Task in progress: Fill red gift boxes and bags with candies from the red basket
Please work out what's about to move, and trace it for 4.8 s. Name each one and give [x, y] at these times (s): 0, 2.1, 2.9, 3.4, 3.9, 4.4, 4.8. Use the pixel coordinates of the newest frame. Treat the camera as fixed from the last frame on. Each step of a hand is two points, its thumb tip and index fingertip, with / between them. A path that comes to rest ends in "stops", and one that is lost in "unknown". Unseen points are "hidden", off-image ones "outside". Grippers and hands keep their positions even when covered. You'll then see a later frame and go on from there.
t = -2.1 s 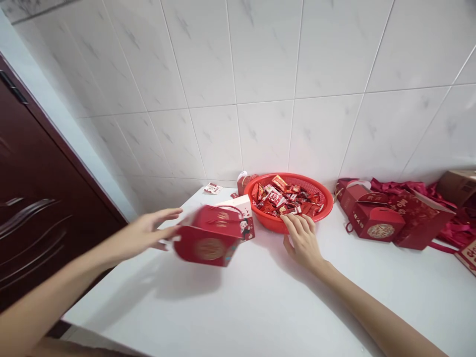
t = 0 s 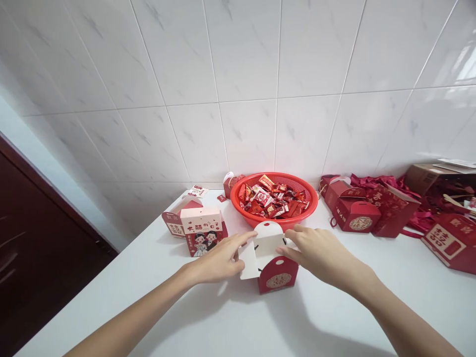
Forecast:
handful of red wrapped candies: hidden hidden hidden hidden [269, 199] [266, 189] [265, 190]
left hand: [237, 264]/[257, 235] [267, 204]/[273, 201] [269, 215]/[275, 207] [270, 219]/[275, 217] [272, 203]/[272, 204] [270, 192]/[274, 185] [272, 195]/[273, 182]
right hand: [282, 247]/[294, 253] [278, 192]/[274, 191] [279, 197]/[274, 197] [278, 196]/[275, 194] [283, 193]/[278, 188] [285, 188]/[283, 182] [293, 187]/[286, 181]

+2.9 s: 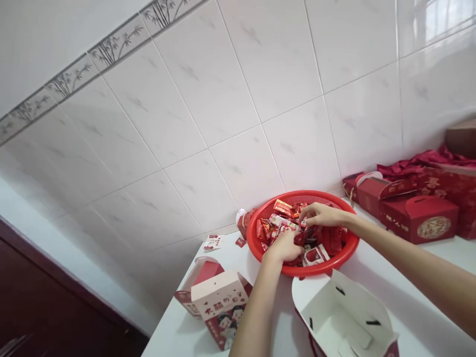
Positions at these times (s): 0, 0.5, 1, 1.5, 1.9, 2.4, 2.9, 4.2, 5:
handful of red wrapped candies: hidden hidden [294, 228] [286, 217] [286, 223] [354, 343] stops
left hand: [302, 252]/[305, 236] [306, 257]/[312, 251] [300, 235]/[300, 236] [292, 222]/[293, 211] [295, 231]/[291, 213] [297, 251]/[304, 236] [285, 240]/[288, 227] [286, 234]/[281, 223] [282, 229]/[284, 227]
right hand: [306, 225]/[300, 226] [304, 223]/[299, 221] [308, 218]/[300, 213] [308, 214]/[303, 206] [320, 216]/[306, 209] [301, 234]/[298, 240] [301, 244]/[302, 248] [288, 232]/[285, 229] [292, 232]/[285, 233]

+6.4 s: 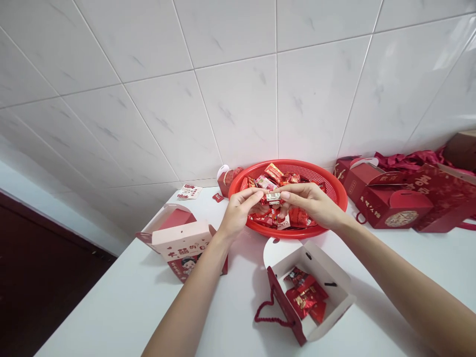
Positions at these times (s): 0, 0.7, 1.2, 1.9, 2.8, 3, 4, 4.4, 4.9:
white and red candy packet: [283, 222] [283, 222] [283, 222] [284, 221] [294, 192] [288, 198] [277, 202] [281, 215] hidden
left hand: [267, 193]/[270, 193] [264, 188]/[270, 195] [267, 188]/[265, 204] [268, 188]/[265, 202] [271, 199]/[272, 200] [279, 194]/[278, 208] [272, 191]/[274, 199] [275, 200]/[275, 210] [271, 216]/[282, 223]
right hand: [280, 195]/[268, 196] [281, 190]/[280, 208] [288, 204]/[279, 202] [278, 219]/[288, 229] [286, 182]/[282, 193] [278, 208]/[270, 184] [280, 220]/[266, 194] [294, 184]/[290, 179] [295, 216]/[290, 223]

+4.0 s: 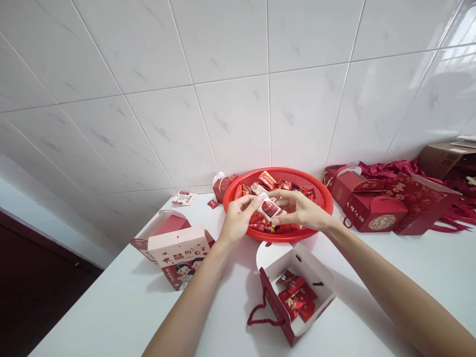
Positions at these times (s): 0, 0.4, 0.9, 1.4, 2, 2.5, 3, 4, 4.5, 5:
white and red candy packet: [269, 207] [273, 220] hidden hidden hidden hidden hidden hidden hidden hidden
red candy packet with round white emblem: hidden hidden hidden hidden hidden [283, 202] [282, 191] [275, 206] [276, 204] [258, 203]
left hand: [265, 197]/[267, 205] [268, 206]/[268, 215] [264, 221]/[275, 227] [265, 220]/[274, 227] [267, 223]/[274, 227] [268, 222]/[274, 227] [267, 221]/[275, 223] [277, 209]/[275, 216] [274, 206]/[259, 218] [259, 199]/[251, 214]
right hand: [272, 224]/[260, 200] [286, 191]/[282, 186] [287, 221]/[283, 228] [294, 210]/[284, 209] [292, 231]/[287, 223] [280, 205]/[277, 200] [284, 190]/[280, 192] [280, 207]/[273, 202] [281, 197]/[275, 198] [292, 222]/[287, 210]

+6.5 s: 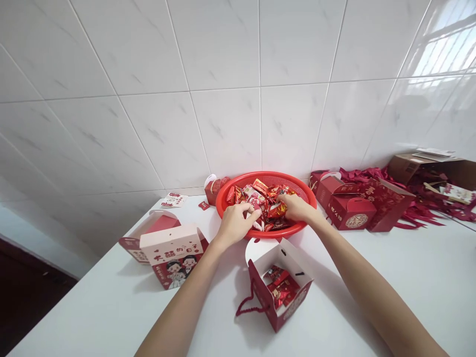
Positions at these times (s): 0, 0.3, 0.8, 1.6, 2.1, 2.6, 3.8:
red candy packet with white print: hidden [273, 211] [259, 198] [256, 200] [257, 206] [255, 207] hidden
left hand: [261, 211]/[255, 222] [263, 212]/[260, 212] [260, 204]/[258, 214] [258, 207]/[254, 217] [253, 201]/[249, 211] [253, 201]/[247, 209] [249, 208]/[248, 216]
right hand: [289, 216]/[274, 204] [279, 212]/[265, 192] [262, 202]/[260, 198] [257, 207]/[255, 199] [264, 205]/[263, 206] [279, 226]/[275, 232] [278, 209]/[271, 209]

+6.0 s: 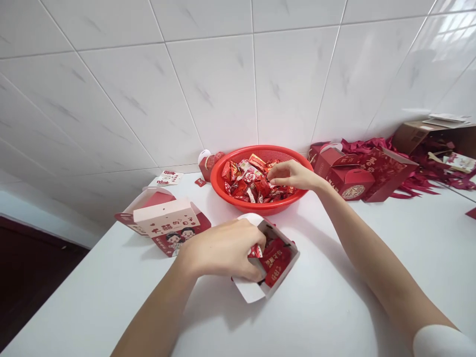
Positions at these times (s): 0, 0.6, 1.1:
red gift box with gold emblem and cord: [269, 262] [271, 267] [277, 253]
left hand: [255, 273]/[252, 268] [255, 275]/[269, 248] [261, 270]/[262, 228]
right hand: [269, 185]/[268, 183] [287, 231]/[296, 238] [291, 228]/[297, 224]

